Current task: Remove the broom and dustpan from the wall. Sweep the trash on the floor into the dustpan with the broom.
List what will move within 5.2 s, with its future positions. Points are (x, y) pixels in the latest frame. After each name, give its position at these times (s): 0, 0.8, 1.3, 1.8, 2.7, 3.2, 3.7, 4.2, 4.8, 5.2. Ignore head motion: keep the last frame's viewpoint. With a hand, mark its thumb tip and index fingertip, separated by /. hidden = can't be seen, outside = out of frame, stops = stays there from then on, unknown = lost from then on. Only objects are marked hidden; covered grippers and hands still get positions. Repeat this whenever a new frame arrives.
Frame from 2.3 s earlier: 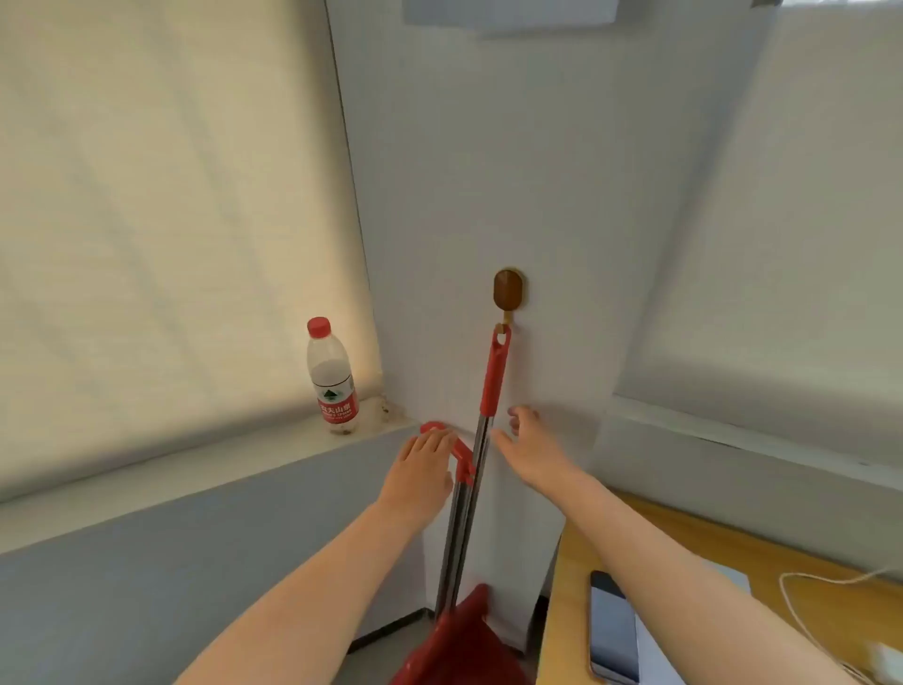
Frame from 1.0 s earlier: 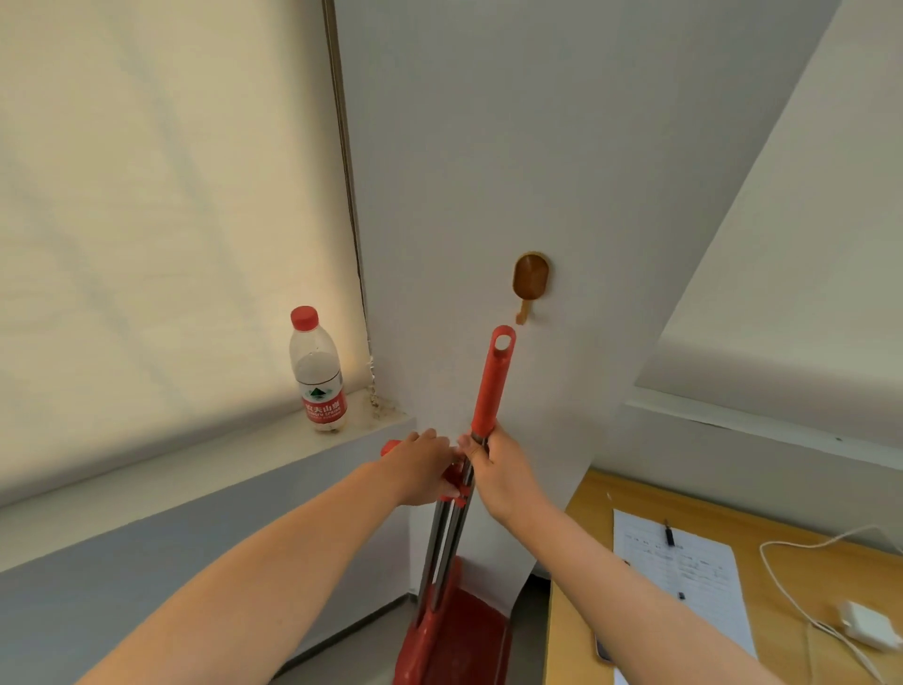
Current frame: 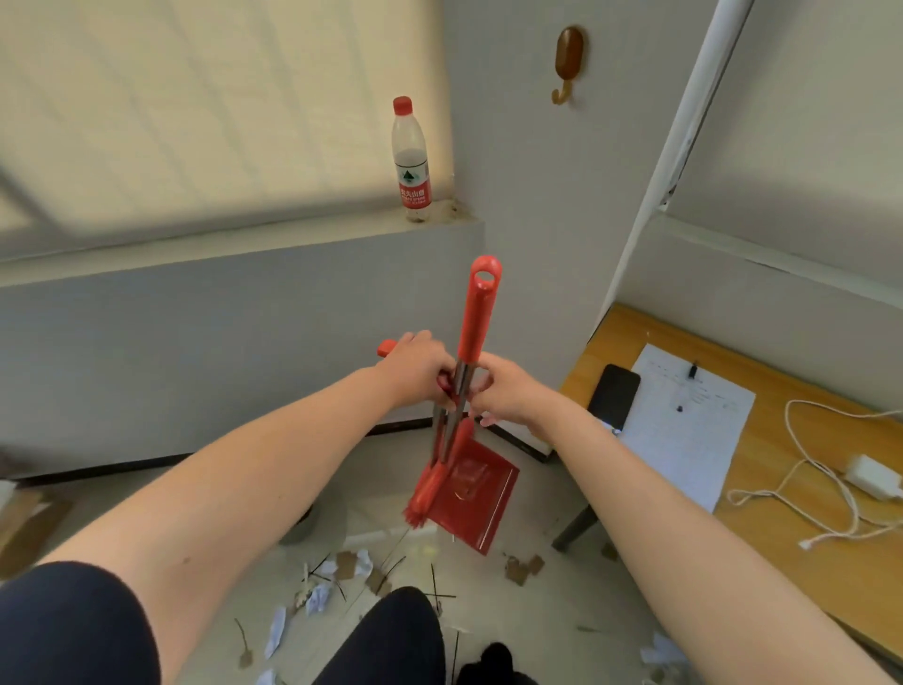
red broom with metal handle: (460, 395) outside outside outside outside outside (208, 635) outside outside outside
red long-handled dustpan: (470, 487) outside outside outside outside outside outside outside outside outside
pile of paper and cardboard scraps: (339, 586) (339, 586) (339, 586) (339, 586) (339, 586) (339, 586) (339, 586) outside outside outside
left hand: (457, 407)/(455, 389) (280, 684)/(282, 640) outside outside outside outside outside outside outside outside
right hand: (470, 405)/(459, 378) outside outside outside outside outside outside/(202, 684) outside outside outside

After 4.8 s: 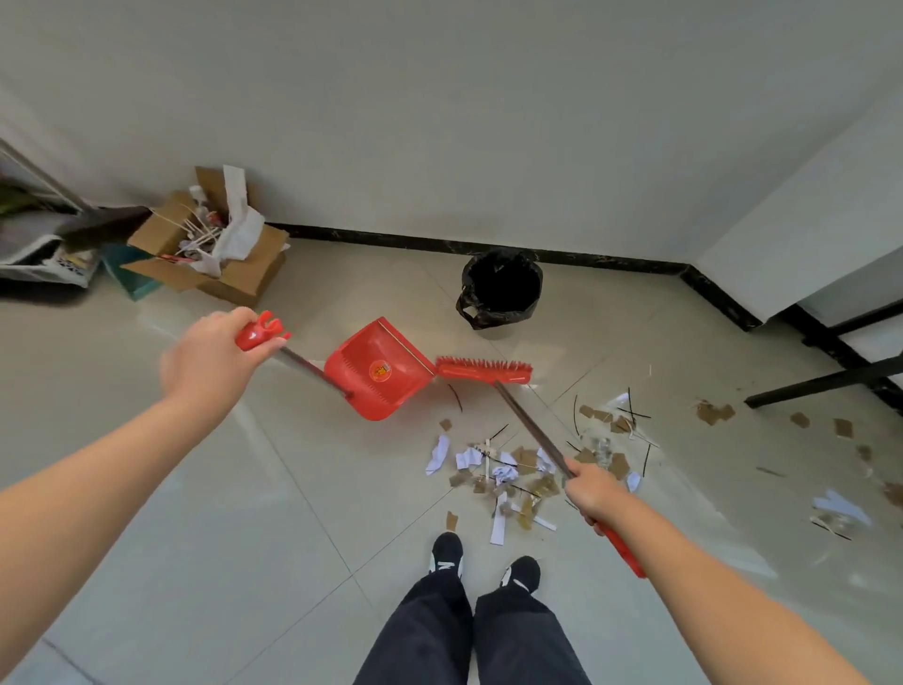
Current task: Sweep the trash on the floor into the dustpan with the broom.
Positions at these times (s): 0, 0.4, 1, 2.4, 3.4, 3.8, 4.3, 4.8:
red broom with metal handle: (536, 432) (481, 417) (589, 518) (877, 360) (724, 473) (801, 469) outside outside
red long-handled dustpan: (378, 370) (351, 401) (391, 426) (754, 346) (664, 303) (683, 312) (830, 408) outside
pile of paper and cardboard scraps: (515, 473) (515, 473) (532, 488) (761, 416) (547, 470) (540, 485) stops
left hand: (283, 337)/(258, 337) (245, 373)/(214, 384) (302, 376)/(283, 371) (691, 327)/(677, 322) (633, 272)/(643, 254) (666, 270)/(670, 249) (813, 359)/(822, 335) outside
right hand: (584, 487)/(552, 457) (508, 461)/(496, 444) (684, 616)/(646, 567) (887, 388)/(867, 390) (756, 525)/(728, 504) (825, 534)/(811, 511) outside outside

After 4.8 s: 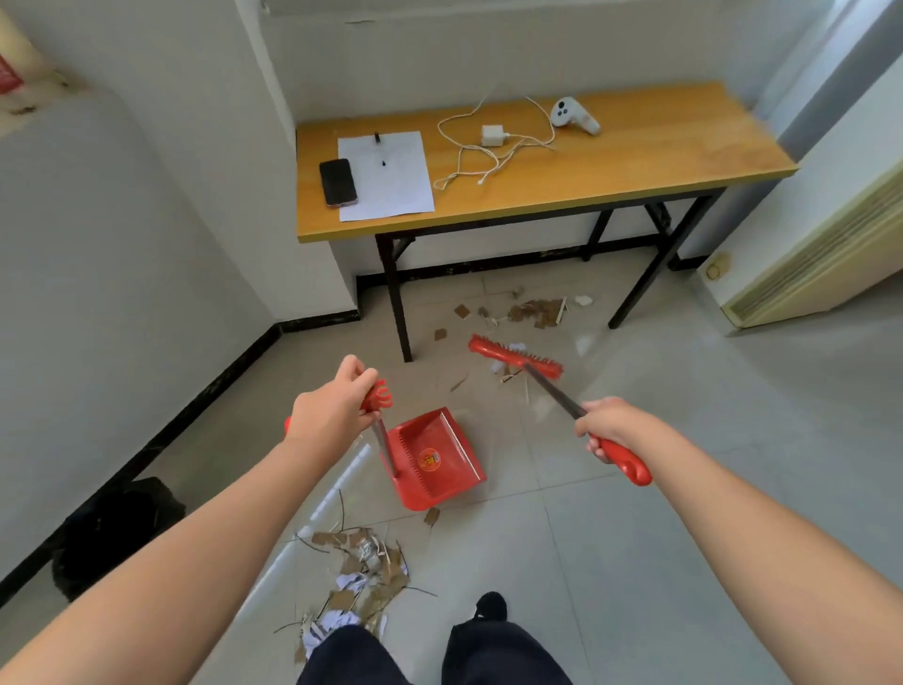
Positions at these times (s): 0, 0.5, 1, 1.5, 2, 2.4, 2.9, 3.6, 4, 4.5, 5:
red broom with metal handle: (557, 394) (564, 301) (602, 239) (618, 243) (579, 280) (561, 373) (543, 428) (515, 264) (491, 288) (483, 428) (516, 441)
red long-handled dustpan: (429, 459) (495, 358) (545, 288) (567, 253) (546, 267) (479, 371) (416, 446) (458, 318) (432, 323) (357, 391) (368, 402)
left hand: (375, 415)/(366, 396) (468, 340)/(456, 331) (511, 281)/(498, 275) (531, 259)/(524, 250) (504, 281)/(488, 286) (422, 369)/(408, 362) (360, 417)/(346, 412) (387, 362)/(375, 354) (380, 358)/(372, 346) (308, 376)/(291, 374) (312, 377)/(293, 371)
right hand: (582, 437)/(572, 416) (591, 327)/(581, 316) (617, 256)/(612, 258) (634, 257)/(632, 259) (597, 304)/(595, 306) (587, 406)/(590, 404) (581, 448)/(566, 448) (529, 280)/(526, 279) (506, 316)/(505, 315) (515, 457)/(516, 462) (559, 473)/(545, 470)

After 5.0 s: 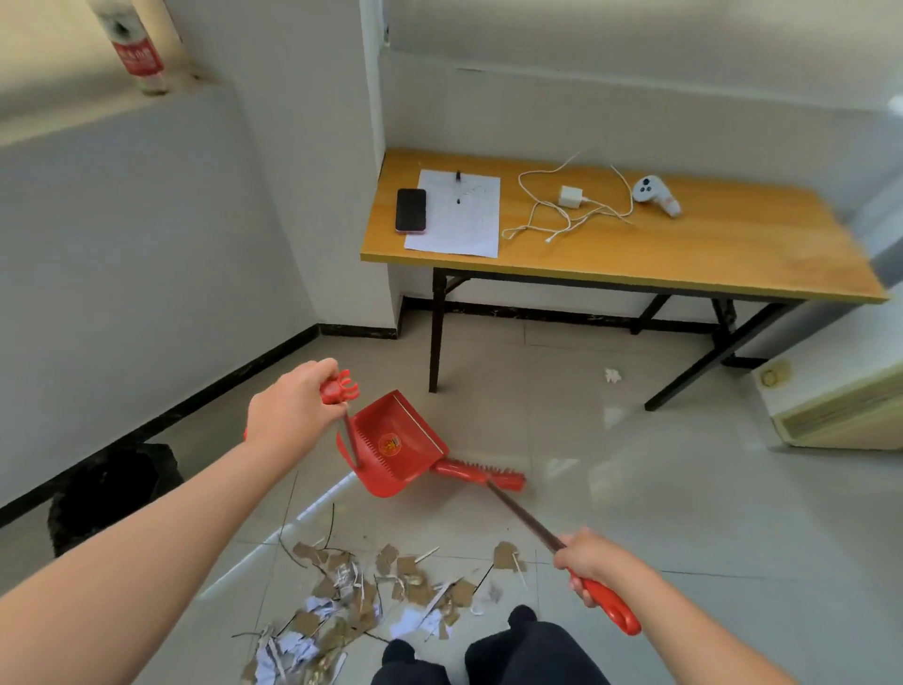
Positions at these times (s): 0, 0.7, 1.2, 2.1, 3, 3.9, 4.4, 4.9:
red broom with metal handle: (528, 518) (694, 346) (686, 343) (558, 504) outside outside (188, 608) (212, 667)
red long-handled dustpan: (389, 443) (602, 371) (634, 334) (459, 405) (296, 630) outside outside outside
pile of paper and cardboard scraps: (339, 610) (339, 610) (339, 610) (339, 610) (324, 645) outside outside outside
left hand: (341, 403)/(325, 394) (558, 344)/(552, 336) (595, 331)/(591, 329) (438, 383)/(425, 377) (238, 553)/(214, 547) outside outside outside
right hand: (568, 568)/(552, 559) (714, 374)/(700, 376) (690, 368)/(682, 370) (567, 558)/(569, 551) outside outside (203, 658)/(181, 677) outside

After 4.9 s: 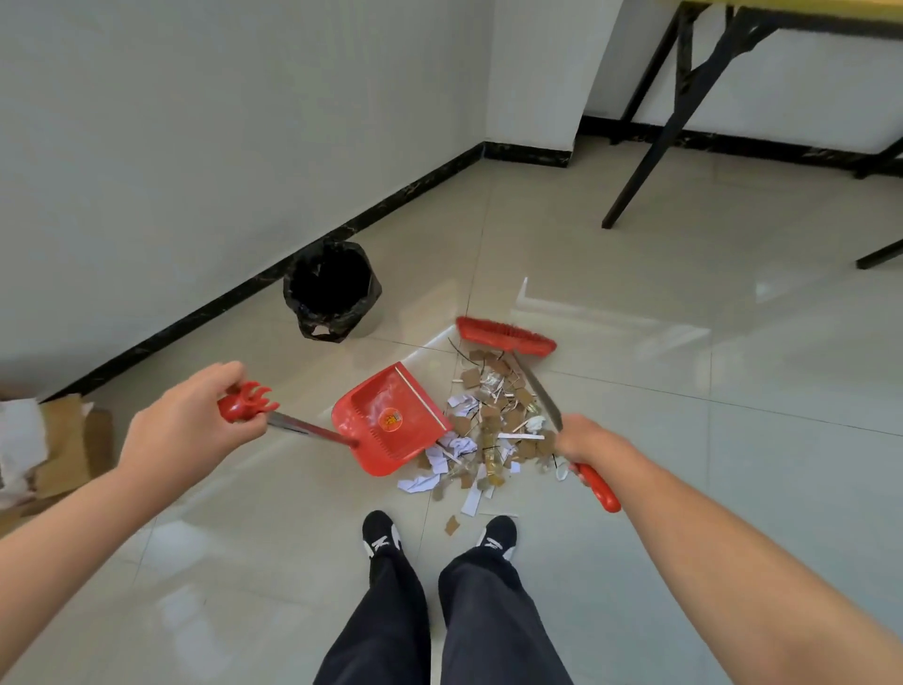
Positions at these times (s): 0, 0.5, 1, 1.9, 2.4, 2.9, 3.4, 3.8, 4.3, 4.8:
red broom with metal handle: (539, 394) (543, 455) (584, 485) (457, 517) (379, 525) (415, 554) (473, 522) (467, 544) (493, 545) (499, 522)
red long-handled dustpan: (388, 419) (313, 452) (260, 472) (261, 461) (302, 480) (301, 485) (223, 512) (156, 545) (103, 525) (221, 503)
pile of paper and cardboard scraps: (487, 424) (458, 479) (431, 474) (393, 464) (350, 483) (329, 492) (271, 497) (259, 498) (250, 441) (286, 473)
left hand: (265, 417)/(235, 409) (170, 463)/(137, 453) (172, 437)/(160, 426) (254, 443)/(257, 428) (303, 457)/(308, 445) (261, 460)/(246, 451) (114, 476)/(73, 469) outside outside (75, 467)/(3, 463)
right hand: (569, 449)/(557, 446) (593, 509)/(574, 500) (607, 542)/(601, 536) (446, 564)/(452, 564) (368, 574)/(367, 575) (443, 615)/(445, 604) (500, 587)/(500, 582) (510, 591)/(511, 594) (537, 580)/(538, 592) (529, 566)/(527, 571)

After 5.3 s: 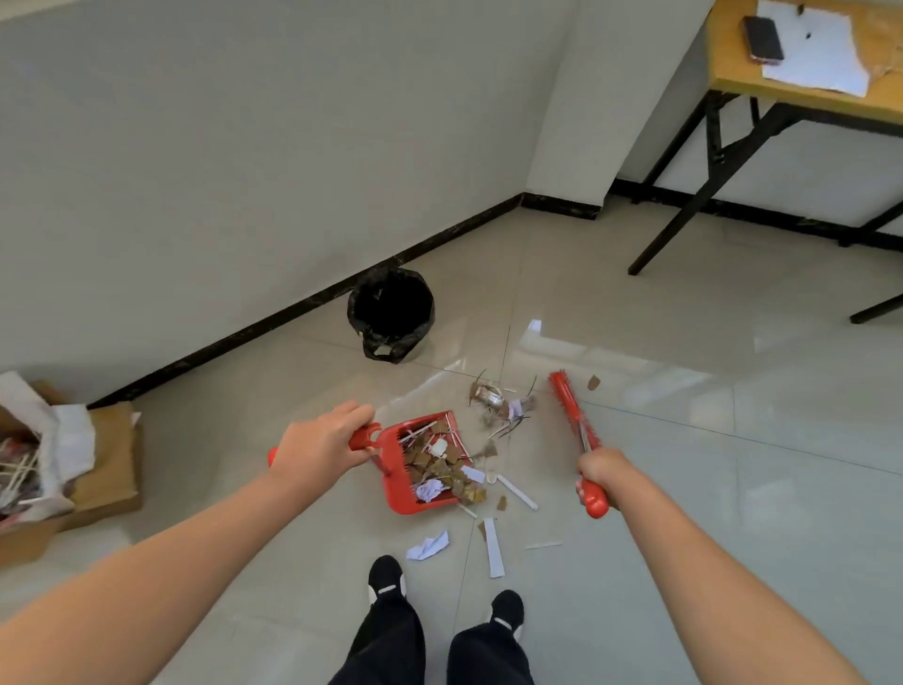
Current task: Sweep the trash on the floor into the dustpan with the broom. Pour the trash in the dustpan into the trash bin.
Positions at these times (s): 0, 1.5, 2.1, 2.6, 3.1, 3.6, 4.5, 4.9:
red broom with metal handle: (583, 438) (627, 550) (604, 566) (568, 563) (544, 562) (514, 548) stops
red long-handled dustpan: (423, 462) (406, 479) (467, 420) (378, 335) (365, 333) (365, 315) (371, 300) (380, 300)
pile of paper and cardboard scraps: (442, 460) (426, 478) (484, 400) (377, 306) (355, 313) (342, 303) (327, 307) (336, 314)
left hand: (376, 447)/(359, 435) (295, 457)/(285, 436) (119, 386)/(93, 391) (90, 417)/(82, 432) (133, 446)/(117, 477) (149, 452)/(129, 484) (166, 484)/(144, 522) (179, 498)/(155, 536)
right hand: (596, 473)/(588, 467) (674, 598)/(676, 595) (653, 608)/(665, 616) (625, 608)/(630, 610) (590, 601)/(604, 594) (570, 594)/(576, 589) (569, 590)/(574, 585) (572, 595)/(579, 591)

